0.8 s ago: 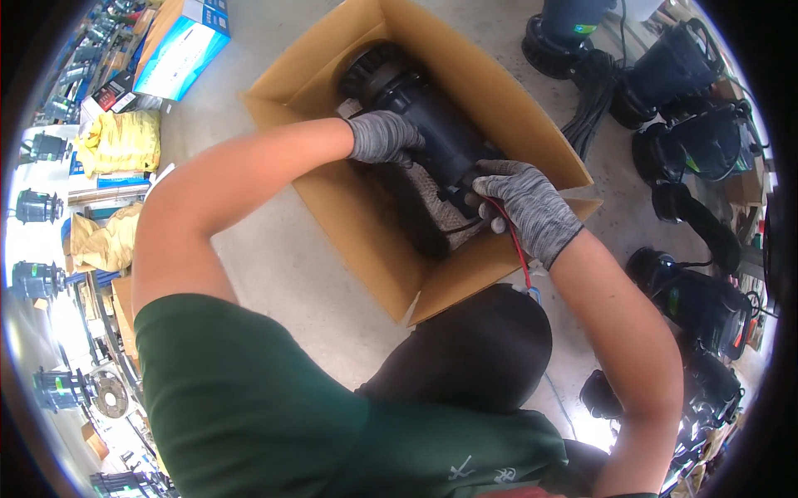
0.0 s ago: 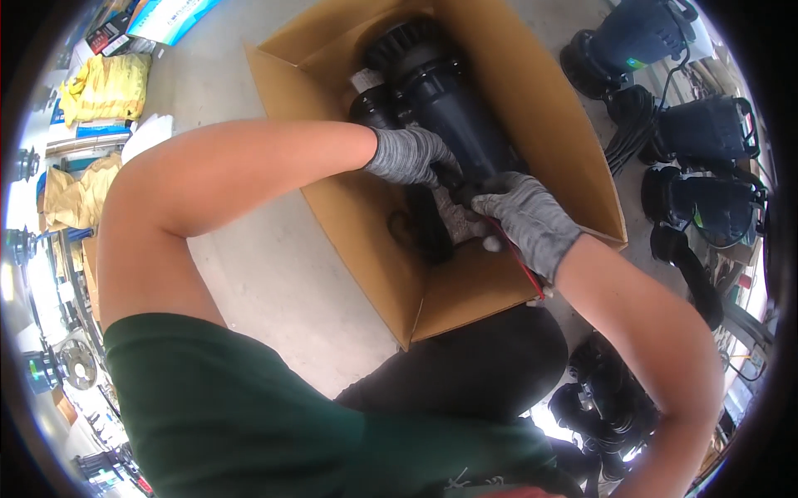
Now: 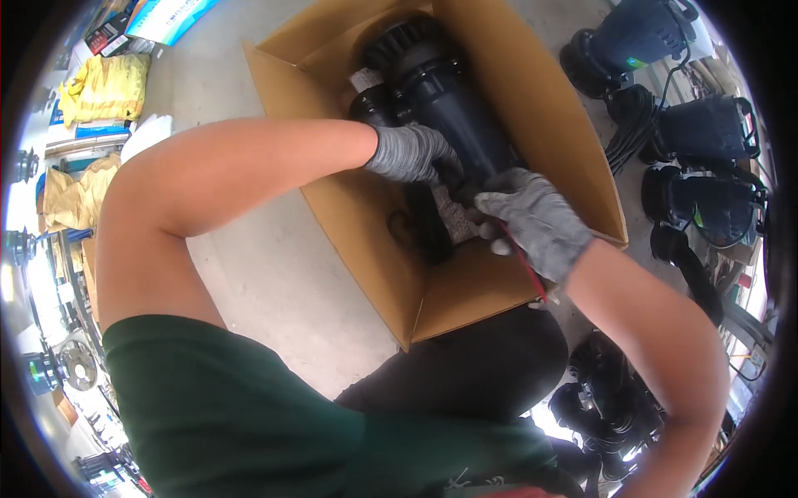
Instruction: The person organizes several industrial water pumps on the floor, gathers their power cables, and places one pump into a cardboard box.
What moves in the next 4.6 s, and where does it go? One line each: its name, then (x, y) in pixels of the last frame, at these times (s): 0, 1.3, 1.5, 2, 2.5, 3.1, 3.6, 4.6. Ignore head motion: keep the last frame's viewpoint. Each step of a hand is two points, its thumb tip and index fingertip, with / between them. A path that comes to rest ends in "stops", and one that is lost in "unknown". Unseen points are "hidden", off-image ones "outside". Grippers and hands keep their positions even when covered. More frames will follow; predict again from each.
black test connector with red and blue wires: (475, 199) (471, 171) (474, 161) (465, 166) (454, 186) (450, 190) (453, 197) (455, 194)
left hand: (434, 179)/(455, 174) (445, 162)/(473, 150) (446, 157)/(471, 146) (451, 174)/(472, 151) (431, 193)/(460, 168) (420, 192)/(454, 177) (403, 175)/(428, 175) (379, 169)/(407, 163)
right hand: (483, 198)/(483, 191) (467, 165)/(466, 163) (466, 155)/(467, 157) (464, 174)/(461, 168) (457, 180)/(454, 184) (458, 186)/(450, 188) (451, 198)/(449, 211) (456, 195)/(451, 199)

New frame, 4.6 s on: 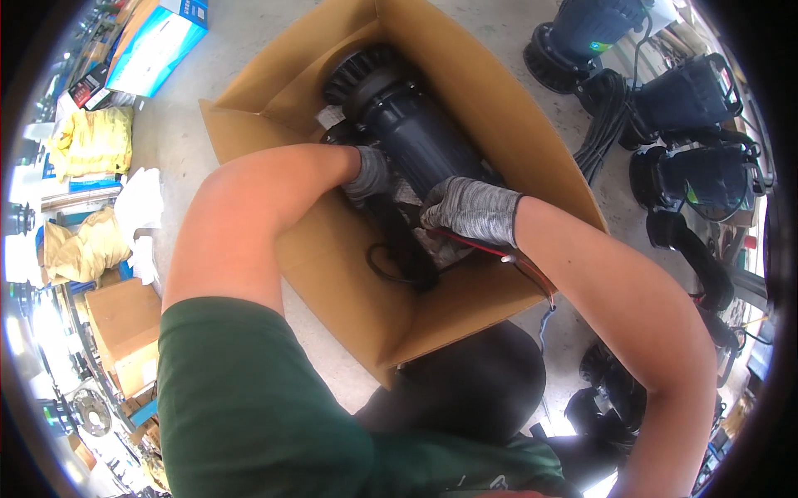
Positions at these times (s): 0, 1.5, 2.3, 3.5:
black test connector with red and blue wires: (428, 222) (465, 257) hidden hidden
bundled black power cable with plug: (395, 234) (395, 251) hidden hidden
left hand: (359, 203)/(387, 193) (390, 215)/(405, 201) (545, 461)/(545, 447) unknown
right hand: (428, 222)/(425, 227) (470, 270)/(466, 240) unknown

